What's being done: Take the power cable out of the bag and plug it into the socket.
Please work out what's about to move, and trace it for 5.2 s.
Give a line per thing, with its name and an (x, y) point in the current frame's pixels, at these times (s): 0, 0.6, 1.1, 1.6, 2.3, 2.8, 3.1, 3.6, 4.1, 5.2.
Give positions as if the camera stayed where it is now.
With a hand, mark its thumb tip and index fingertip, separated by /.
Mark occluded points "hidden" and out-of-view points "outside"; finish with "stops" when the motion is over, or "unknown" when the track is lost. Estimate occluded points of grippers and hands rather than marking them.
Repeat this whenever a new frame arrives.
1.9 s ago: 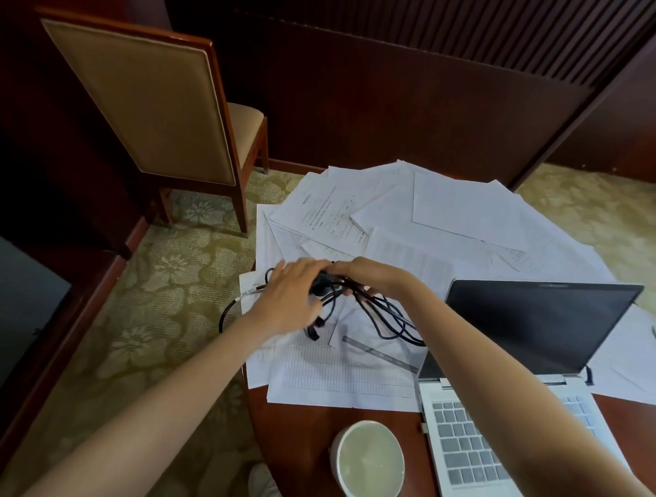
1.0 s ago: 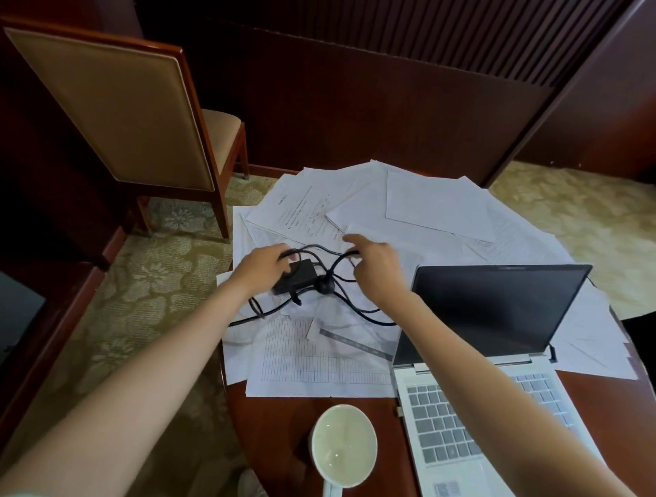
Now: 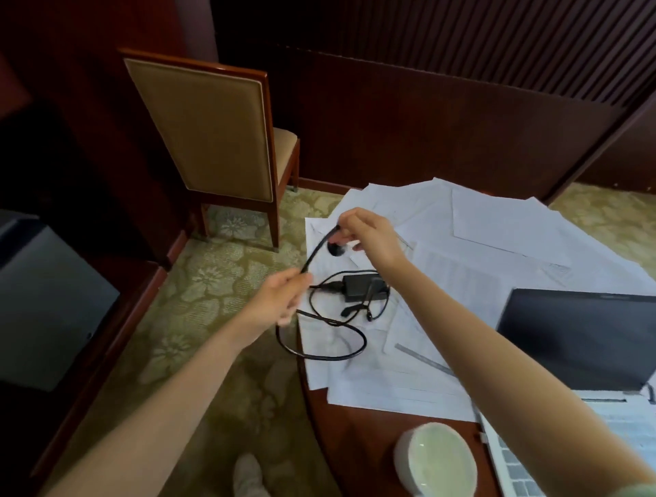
black power cable with adapter brick: (364, 287) (323, 279) (340, 276) (301, 249) (262, 205) (253, 210) (249, 216) (239, 211) (251, 203) (261, 165)
left hand: (312, 275)/(310, 290) (270, 258)/(262, 252) (268, 228)/(272, 246) (169, 166)/(180, 182) (227, 182)/(215, 193) (220, 182)/(197, 185) (212, 176)/(197, 183) (199, 165)/(183, 176) (135, 161)/(142, 155) (236, 233)/(227, 242)
right hand: (343, 222)/(340, 227) (330, 266)/(339, 277) (351, 290)/(348, 266) (311, 278)/(320, 252) (249, 246)/(238, 198) (272, 222)/(291, 195) (327, 257)/(331, 265) (243, 240)/(258, 210) (251, 228)/(262, 207) (248, 193)/(266, 191)

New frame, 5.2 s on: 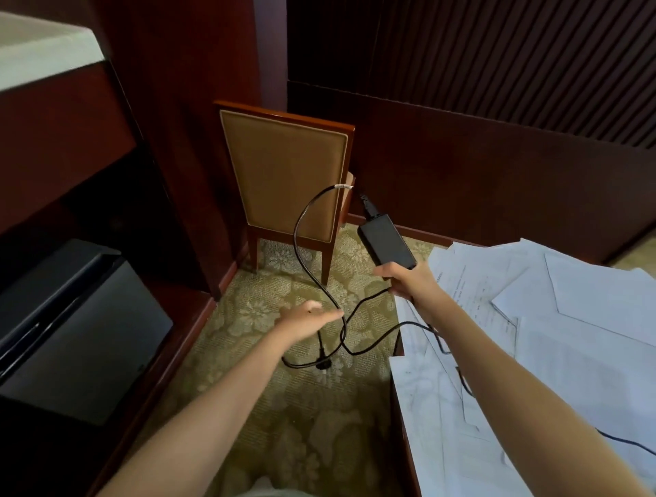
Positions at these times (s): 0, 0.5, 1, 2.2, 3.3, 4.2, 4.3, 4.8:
black power cable with adapter brick: (386, 243) (411, 254) (405, 234) (414, 237) (404, 252) (347, 261) (343, 263) (333, 267)
left hand: (346, 310)/(324, 310) (356, 273)/(367, 290) (341, 195)/(350, 205) (407, 260)/(398, 273) (332, 220)/(347, 227) (351, 246)/(335, 251) (347, 247)/(321, 251) (336, 255)/(326, 264)
right hand: (370, 272)/(389, 270) (413, 286)/(403, 273) (389, 263)/(375, 256) (394, 250)/(397, 263) (386, 264)/(385, 278) (430, 308)/(422, 302) (432, 329)/(428, 324) (480, 352)/(470, 355)

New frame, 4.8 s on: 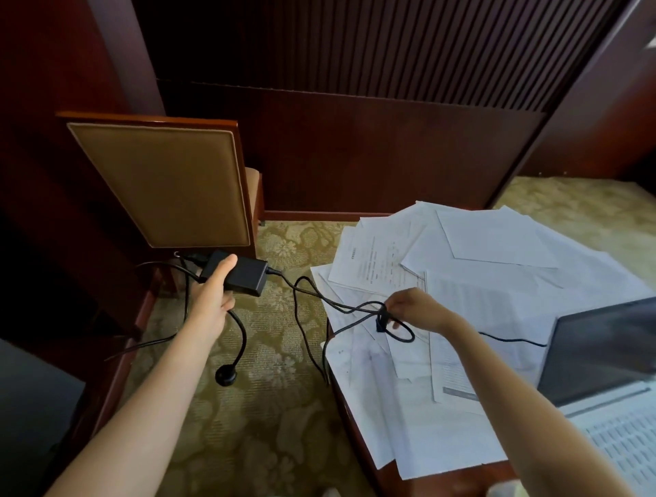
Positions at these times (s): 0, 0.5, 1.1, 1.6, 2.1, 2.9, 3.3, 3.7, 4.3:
black power cable with adapter brick: (237, 273) (226, 286) (128, 262) (70, 274) outside outside outside outside outside
left hand: (237, 260)/(229, 271) (221, 276)/(218, 282) (122, 244)/(122, 253) (63, 256)/(67, 266) outside outside outside outside outside
right hand: (393, 313)/(384, 318) (359, 284)/(331, 269) (321, 278)/(282, 255) (227, 217)/(223, 245) (174, 328)/(132, 294) (121, 241)/(120, 252) (196, 269)/(189, 270) (138, 283)/(124, 278) (137, 312)/(111, 299)

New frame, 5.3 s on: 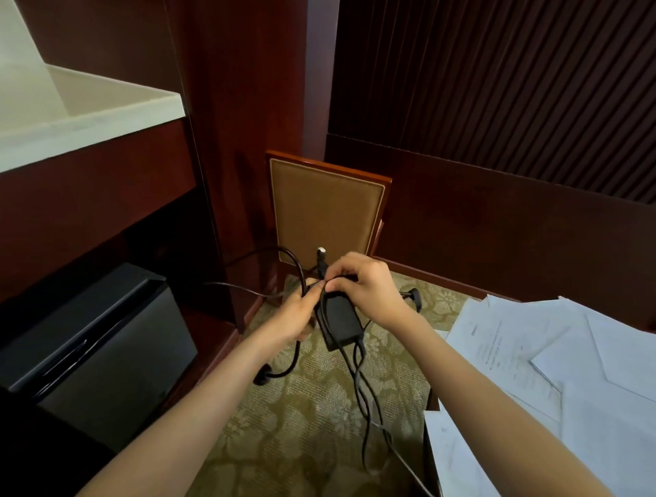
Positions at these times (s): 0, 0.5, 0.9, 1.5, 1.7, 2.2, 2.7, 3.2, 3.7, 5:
black power cable with adapter brick: (338, 319) (343, 318) (385, 325) (412, 349) (406, 346) (389, 320) (412, 309) (405, 339) (394, 303) (308, 291)
left hand: (322, 278)/(328, 294) (328, 298)/(335, 308) (295, 301)/(311, 314) (314, 299)/(316, 309) (297, 320)/(299, 323) (340, 290)/(354, 280) (337, 278)/(348, 280) (358, 227)/(359, 201) (388, 316)/(380, 292) (320, 274)/(306, 266)
right hand: (324, 284)/(325, 281) (344, 296)/(360, 310) (377, 335)/(363, 309) (414, 249)/(426, 268) (400, 236)/(393, 250) (384, 194)/(383, 232) (416, 192)/(416, 215) (379, 241)/(385, 259) (409, 181)/(399, 201) (412, 365)/(399, 356)

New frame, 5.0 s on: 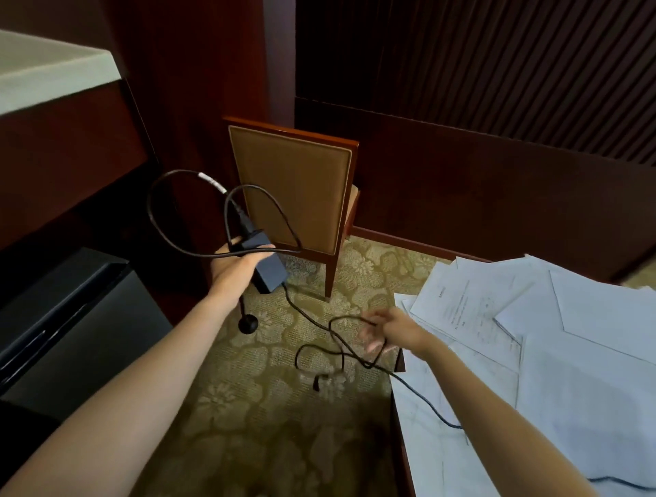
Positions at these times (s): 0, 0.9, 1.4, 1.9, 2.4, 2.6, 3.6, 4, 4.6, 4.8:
black power cable with adapter brick: (263, 263) (231, 255) (318, 286) (343, 319) (345, 327) (356, 333) (354, 241) (302, 211) (162, 187) (154, 198)
left hand: (273, 245)/(259, 237) (235, 236)/(219, 239) (311, 269)/(313, 263) (336, 299)/(327, 285) (341, 335)/(331, 304) (310, 277)/(317, 288) (381, 259)/(365, 240) (332, 204)/(308, 209) (187, 168)/(167, 187) (178, 176)/(167, 193)
right hand: (375, 331)/(362, 322) (360, 297)/(363, 291) (305, 260)/(308, 259) (316, 306)/(309, 294) (309, 292)/(331, 297) (320, 313)/(339, 305) (335, 209)/(340, 212) (355, 279)/(362, 305) (375, 360)/(379, 363) (286, 334)/(293, 293)

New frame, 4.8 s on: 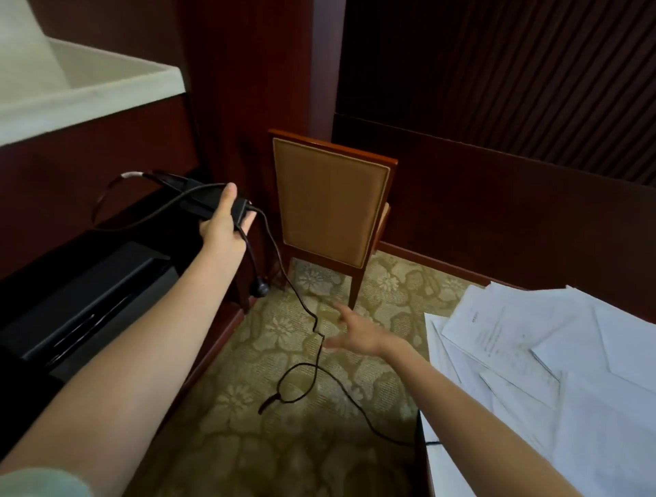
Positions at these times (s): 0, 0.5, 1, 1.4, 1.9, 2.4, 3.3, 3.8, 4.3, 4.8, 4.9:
black power cable with adapter brick: (213, 203) (134, 172) (47, 117) outside outside outside outside outside (9, 78) stops
left hand: (237, 185)/(223, 199) (166, 163)/(163, 170) (78, 115)/(80, 120) (2, 30)/(1, 41) outside outside outside outside outside outside outside
right hand: (320, 343)/(328, 303) (246, 245)/(251, 244) (124, 103)/(102, 99) (115, 88)/(103, 95) (7, 31)/(10, 40) outside outside outside outside outside outside

